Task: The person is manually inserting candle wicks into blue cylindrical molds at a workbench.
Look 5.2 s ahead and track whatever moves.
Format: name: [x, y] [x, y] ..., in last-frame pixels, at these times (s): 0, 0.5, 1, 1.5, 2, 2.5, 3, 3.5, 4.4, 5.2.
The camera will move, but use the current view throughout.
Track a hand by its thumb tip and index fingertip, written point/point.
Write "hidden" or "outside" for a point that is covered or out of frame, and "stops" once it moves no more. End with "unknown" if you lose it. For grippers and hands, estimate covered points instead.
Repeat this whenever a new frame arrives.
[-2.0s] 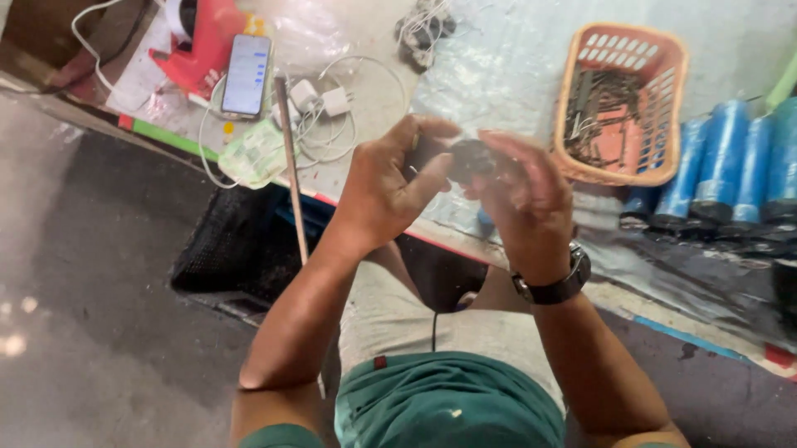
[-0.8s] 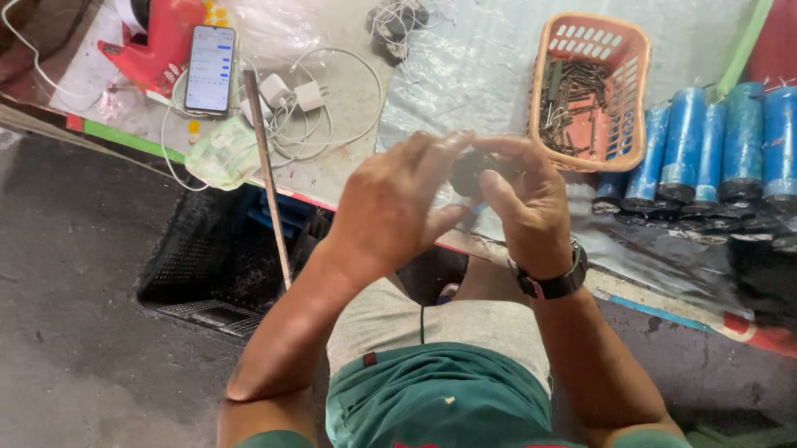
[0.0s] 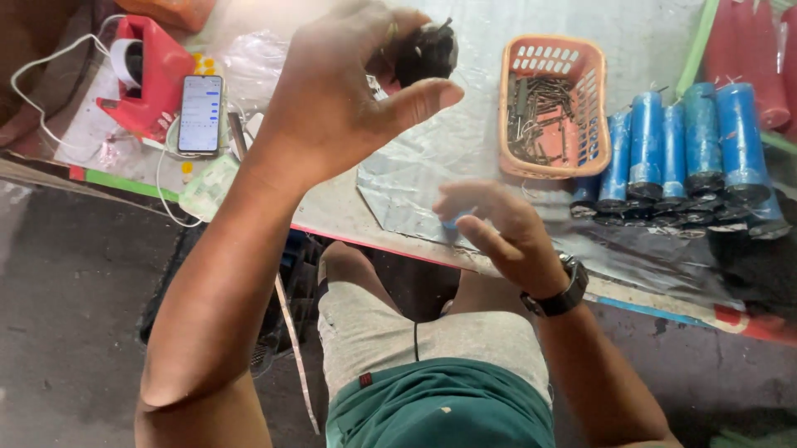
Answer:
black round mold cap: [426, 53] [487, 73] [590, 53] [603, 60] [584, 37] [507, 87] [507, 107] [470, 135] [439, 186] [430, 184]
white candle wick: [467, 211] [457, 192] [538, 167] [632, 137] [530, 161] [497, 193] [488, 180] [477, 200] [490, 170] [471, 162]
left hand: [459, 99]/[429, 45] [521, 120]/[498, 53] [623, 107]/[598, 28] [642, 114]/[615, 48] [627, 76]/[587, 61] [570, 94]/[515, 101] [534, 136]/[504, 101] [495, 154]/[477, 128] [465, 201]/[453, 166] [456, 197]/[442, 164]
right hand: [460, 219]/[444, 194] [513, 197]/[513, 180] [511, 173]/[514, 177] [578, 147]/[594, 142] [512, 194]/[507, 190] [502, 182]/[496, 180] [482, 186]/[487, 187] [469, 214]/[470, 210] [481, 209]/[481, 192] [481, 199]/[485, 205]

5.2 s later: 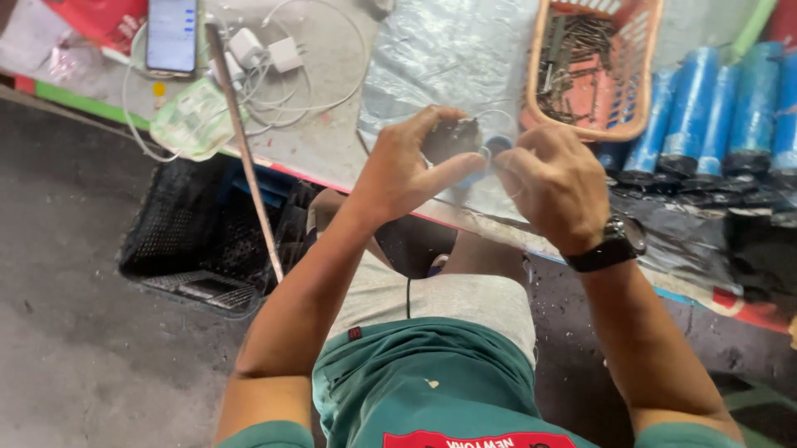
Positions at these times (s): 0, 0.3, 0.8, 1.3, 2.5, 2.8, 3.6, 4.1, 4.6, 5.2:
black round mold cap: [451, 139] [451, 146] [435, 136] [467, 154] [480, 123] [465, 127] [463, 146] [459, 152] [459, 167] [466, 178]
blue cylindrical candle mold: [481, 165] [481, 165] [481, 165] [481, 165] [466, 180] [463, 183] hidden hidden hidden hidden
white candle wick: [501, 116] [493, 188] [492, 187] hidden hidden [491, 180] [496, 168] [499, 161] hidden hidden
left hand: [481, 160]/[467, 116] [481, 165]/[468, 124] [464, 155]/[451, 114] [487, 180]/[483, 132] [512, 148]/[497, 100] [488, 154]/[482, 100] [483, 171]/[479, 131] [479, 177]/[477, 135] [474, 197]/[476, 155] [471, 213]/[491, 159]
right hand: [502, 161]/[506, 168] [487, 187]/[510, 174] [521, 182]/[527, 138] [523, 133]/[505, 117] [502, 162]/[513, 171] [500, 168]/[504, 165] [493, 187]/[511, 163] [500, 160]/[505, 151] [505, 171]/[505, 111] [509, 161]/[506, 118]

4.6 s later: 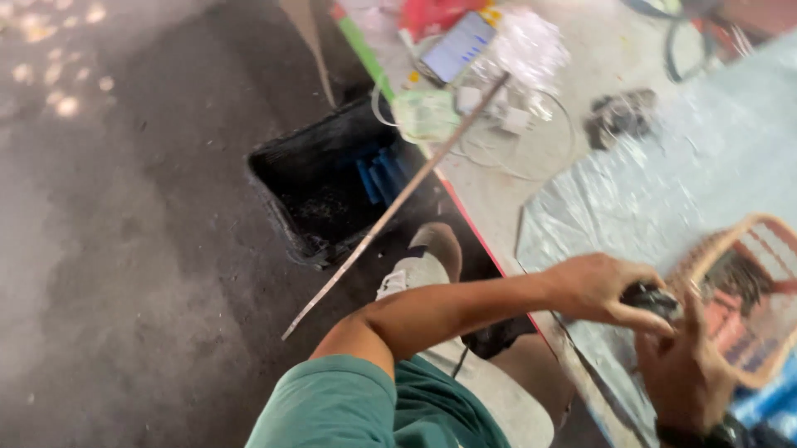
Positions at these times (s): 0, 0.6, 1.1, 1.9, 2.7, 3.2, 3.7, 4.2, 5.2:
black round mold cap: [650, 301] [653, 313] [665, 330] [653, 322] [649, 298] [672, 323] [685, 298] [669, 299] [686, 323]
blue cylindrical candle mold: hidden hidden hidden hidden [695, 327] [695, 327] [695, 327] [666, 335] hidden
left hand: [663, 332]/[661, 302] [659, 344]/[671, 314] [671, 355]/[680, 326] [663, 350]/[669, 313] [661, 321]/[675, 300] [670, 352]/[700, 336] [687, 324]/[706, 295] [673, 325]/[692, 298] [673, 342]/[702, 315]
right hand: [650, 328]/[695, 287] [663, 323]/[691, 293] [661, 322]/[659, 330] [621, 333]/[618, 320] [670, 332]/[711, 309] [670, 314]/[680, 299] [669, 325]/[676, 328] [653, 327]/[668, 327] [675, 332]/[715, 318]

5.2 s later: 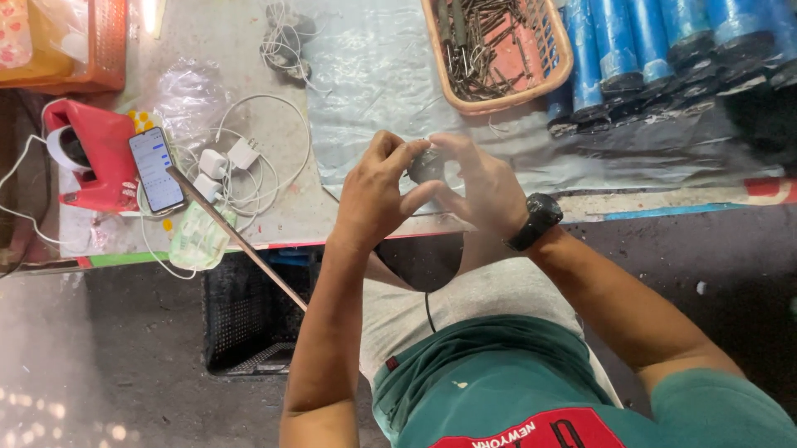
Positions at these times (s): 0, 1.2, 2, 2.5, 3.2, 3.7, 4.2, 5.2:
black round mold cap: [426, 164] [574, 69] hidden hidden hidden hidden hidden hidden
blue cylindrical candle mold: hidden [525, 119] hidden hidden [457, 176] stops
white candle wick: hidden hidden hidden hidden hidden [416, 159] [411, 151] [416, 135]
left hand: [438, 185]/[427, 144] [398, 201]/[384, 174] [432, 226]/[429, 217] unknown
right hand: [426, 183]/[435, 134] [564, 89]/[541, 81] unknown

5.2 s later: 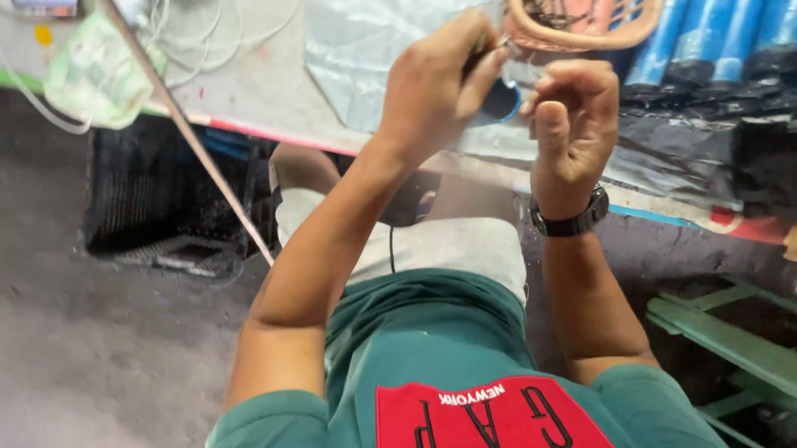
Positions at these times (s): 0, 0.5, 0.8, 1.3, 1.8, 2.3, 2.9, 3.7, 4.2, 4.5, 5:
white candle wick: [508, 45] [572, 116] [580, 117] [603, 113] [596, 142] [609, 89] [588, 80] [587, 76] [568, 101] [555, 111] [511, 115]
thin metal pin: hidden hidden hidden hidden hidden [559, 13] [536, 92] [536, 87] [522, 89] [514, 99] [485, 118]
left hand: [501, 54]/[485, 64] [569, 32]/[562, 30] outside outside outside [579, 38]/[586, 20] [524, 91]/[530, 97] [518, 91]/[524, 100] [511, 89]/[509, 96] [506, 97]/[493, 104] [464, 114]/[466, 147]
right hand: [551, 105]/[553, 87] [542, 98]/[548, 97] [571, 104]/[559, 94] [585, 98]/[591, 88] [580, 129]/[582, 120] [591, 84]/[577, 87] [564, 75]/[548, 83] [565, 69]/[547, 73] [556, 76]/[552, 72] [545, 93]/[539, 93] [505, 145]/[531, 80]

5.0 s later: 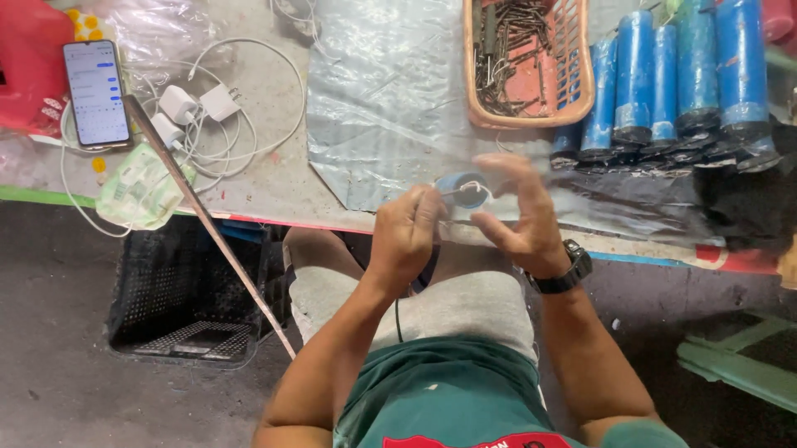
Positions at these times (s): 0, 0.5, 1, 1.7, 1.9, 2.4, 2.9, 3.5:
blue cylindrical candle mold: [462, 190] [459, 189] [513, 137] [466, 182] [464, 196] [457, 201] [460, 195] [459, 204]
white candle wick: [473, 188] [465, 173] [461, 178] [456, 185] [461, 190] [475, 197] [485, 178] [473, 194]
thin metal pin: [453, 192] [444, 196] hidden hidden hidden [456, 216] [464, 196] [461, 183]
left hand: [435, 192]/[443, 216] [439, 218]/[442, 225] [464, 228]/[476, 217] [446, 210]/[442, 183] [444, 239]/[429, 228] [459, 236]/[441, 235] [448, 231]/[429, 219] [473, 231]/[453, 189]
right hand: [472, 212]/[485, 160] [439, 207]/[469, 162] [472, 139]/[473, 128] [439, 217]/[448, 167] [436, 237]/[468, 161] [445, 219]/[454, 183] [445, 213]/[465, 187] [445, 238]/[453, 180]

